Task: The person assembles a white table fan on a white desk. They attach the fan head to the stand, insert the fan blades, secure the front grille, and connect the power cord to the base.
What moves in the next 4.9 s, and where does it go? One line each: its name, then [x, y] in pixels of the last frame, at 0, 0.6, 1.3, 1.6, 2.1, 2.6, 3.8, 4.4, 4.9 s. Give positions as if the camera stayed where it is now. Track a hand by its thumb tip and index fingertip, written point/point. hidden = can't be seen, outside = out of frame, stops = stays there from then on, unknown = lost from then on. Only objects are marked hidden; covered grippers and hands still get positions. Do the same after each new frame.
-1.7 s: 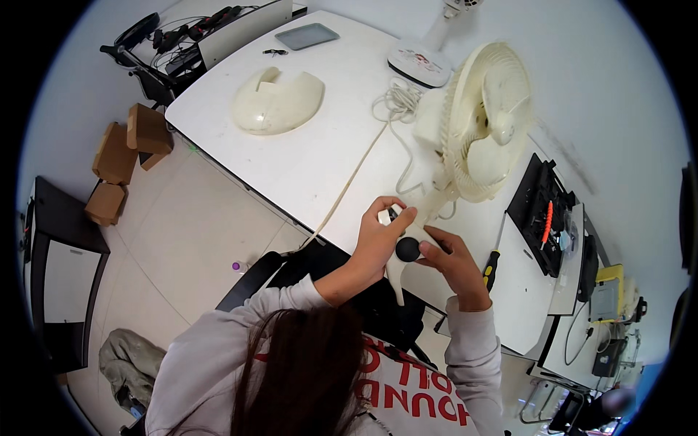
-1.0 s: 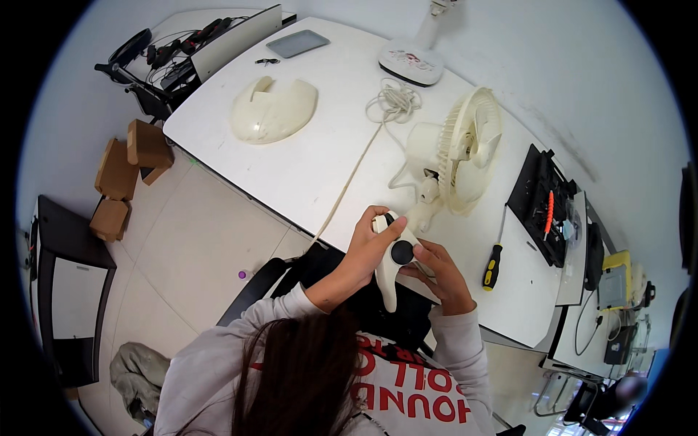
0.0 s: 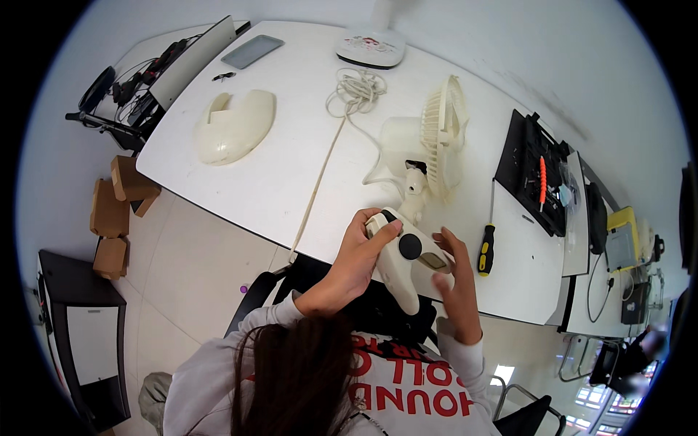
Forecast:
cream slotted oval fan base: [234, 129] [234, 129] [234, 129] [234, 129] [234, 129] [234, 129] [238, 122] [244, 98] [312, 215]
left hand: [398, 221]/[389, 211] [401, 227]/[393, 214] [396, 232]/[393, 219] [389, 230]/[387, 212] [427, 288]/[424, 245] [428, 290]/[427, 253] [251, 146]/[223, 116] [245, 133]/[234, 82] [258, 258]/[324, 219]
right hand: [427, 273]/[441, 230] [405, 308]/[458, 253] [408, 309]/[463, 251] [413, 303]/[462, 252] [414, 299]/[456, 247] [421, 294]/[452, 252] [439, 285]/[458, 248] stops

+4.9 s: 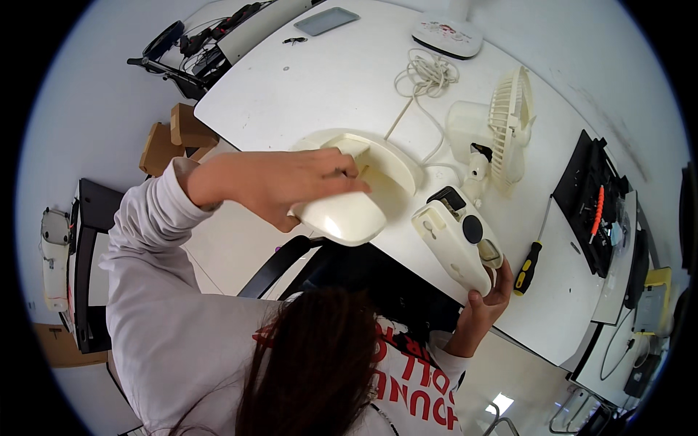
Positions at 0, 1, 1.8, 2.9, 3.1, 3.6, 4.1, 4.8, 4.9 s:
cream table fan with clip stand: [487, 153] [486, 155] [492, 155] [488, 154] [489, 154] [490, 151] [494, 137] [501, 214] [498, 213]
cream slotted oval fan base: [358, 185] [376, 178] [376, 178] [376, 178] [378, 180] [369, 157] [383, 202] [462, 205] [457, 203]
left hand: [292, 216]/[368, 191] [445, 252]/[452, 184] [480, 249]/[478, 203] [427, 249]/[438, 188] [347, 245]/[377, 198] [301, 171]/[343, 138] [468, 179]/[466, 161] [558, 189]/[558, 165] [557, 190]/[558, 165]
right hand: [470, 291]/[502, 256] [462, 294]/[512, 250] [525, 257]/[529, 234] [535, 247]/[520, 236] [538, 248]/[520, 242] [543, 242]/[523, 238] [553, 215]/[529, 222] [551, 196]/[529, 200] [551, 196]/[529, 201]

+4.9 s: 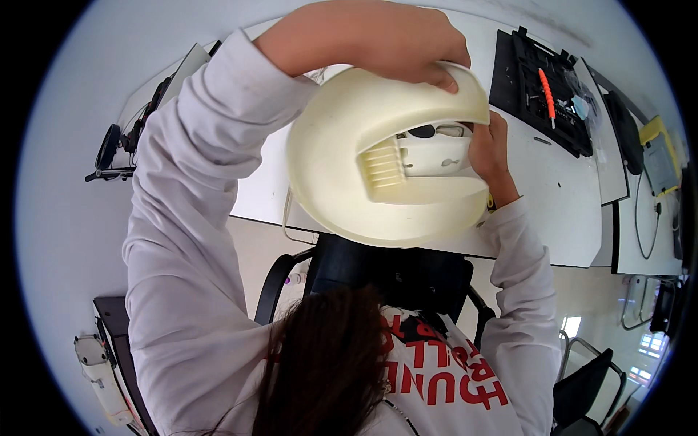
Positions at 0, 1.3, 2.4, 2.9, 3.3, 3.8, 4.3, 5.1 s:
cream table fan with clip stand: [434, 147] [355, 35] [372, 83] [380, 78] [366, 66] [360, 33] [355, 60] [324, 110]
cream slotted oval fan base: [377, 158] [383, 153] [387, 154] [378, 152] [366, 154] [345, 193] [378, 197] [373, 203]
left hand: [451, 88]/[448, 67] [470, 98]/[457, 80] [307, 24]/[307, 38] [376, 17]/[377, 28] [319, 10]/[335, 11] outside [226, 67]/[254, 34] [216, 143]/[240, 105]
right hand: [477, 103]/[459, 121] [468, 125]/[462, 115] [480, 121]/[454, 117] [454, 133]/[442, 120] [397, 196]/[416, 148] [405, 218]/[376, 204] [407, 240]/[383, 224] [402, 224]/[423, 177]

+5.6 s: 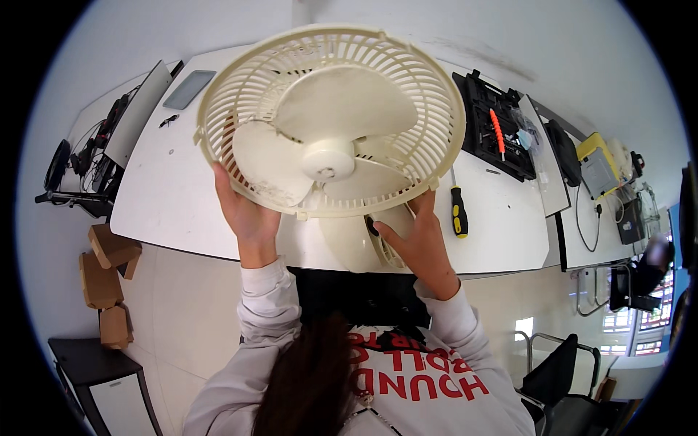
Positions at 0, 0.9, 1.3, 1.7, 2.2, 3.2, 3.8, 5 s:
cream table fan with clip stand: [333, 153] [334, 146] [332, 144] [338, 143] [365, 151] [351, 146] [325, 142] [305, 135]
cream slotted oval fan base: [360, 238] [360, 238] [360, 238] [366, 235] [374, 239] [368, 231] stops
left hand: [210, 163]/[235, 125] [215, 162]/[240, 129] [302, 221]/[286, 163] [373, 272]/[346, 192] [381, 268]/[349, 194] [277, 214]/[274, 180] [248, 185]/[256, 157] [232, 160]/[254, 136]
right hand: [378, 224]/[413, 175] [388, 202]/[404, 179] [402, 195]/[406, 176] [402, 199]/[404, 170] [401, 206]/[394, 187] [414, 210]/[411, 190] [388, 193]/[402, 174] [375, 196]/[392, 159]

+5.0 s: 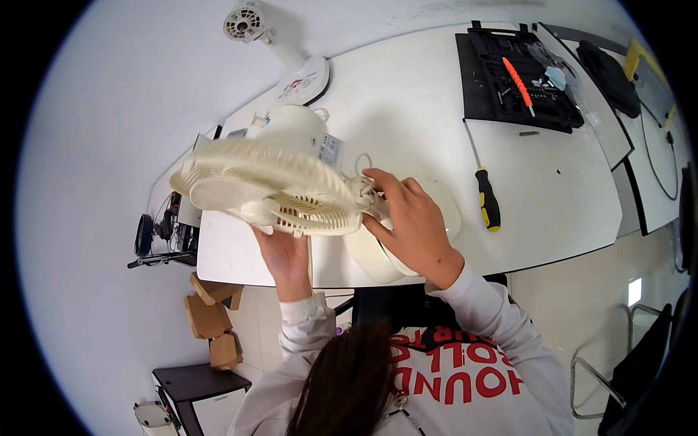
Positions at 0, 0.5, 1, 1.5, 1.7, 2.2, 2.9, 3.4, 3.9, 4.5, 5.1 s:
cream table fan with clip stand: [292, 180] [291, 175] [315, 164] [309, 185] [306, 185] [309, 182] [298, 188] [289, 188] [293, 177] [283, 193] [291, 203]
left hand: [252, 216]/[266, 189] [250, 243]/[259, 213] [255, 232]/[250, 207] [280, 228]/[282, 207] [312, 243]/[313, 213] [392, 219]/[383, 217] [392, 216]/[383, 210] [379, 210]/[375, 195] [382, 208]/[377, 185] [382, 205]/[368, 186] [382, 222]/[375, 207]
right hand: [368, 215]/[370, 175] [369, 211]/[379, 173] [373, 220]/[379, 169] [375, 221]/[378, 170] [384, 222]/[382, 170] [423, 192]/[405, 168] [412, 218]/[415, 192] [400, 251]/[424, 219] [397, 255]/[418, 223] [393, 255]/[416, 222] [399, 253]/[419, 220]

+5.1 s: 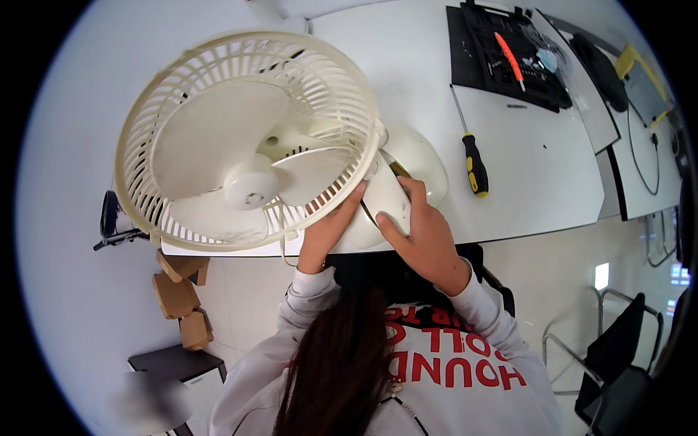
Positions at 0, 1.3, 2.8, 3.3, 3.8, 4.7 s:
cream table fan with clip stand: [262, 163] [354, 71] [344, 44] [338, 33] [337, 18] [324, 45]
left hand: [361, 185]/[353, 169] [274, 161]/[272, 134] [266, 121]/[276, 75] [280, 113]/[258, 54] [268, 118]/[264, 80] [294, 181]/[268, 123]
right hand: [381, 218]/[402, 184] [404, 138]/[402, 118] [390, 89]/[391, 71] [405, 93]/[399, 77] [398, 87]/[393, 74] [393, 96]/[393, 81]

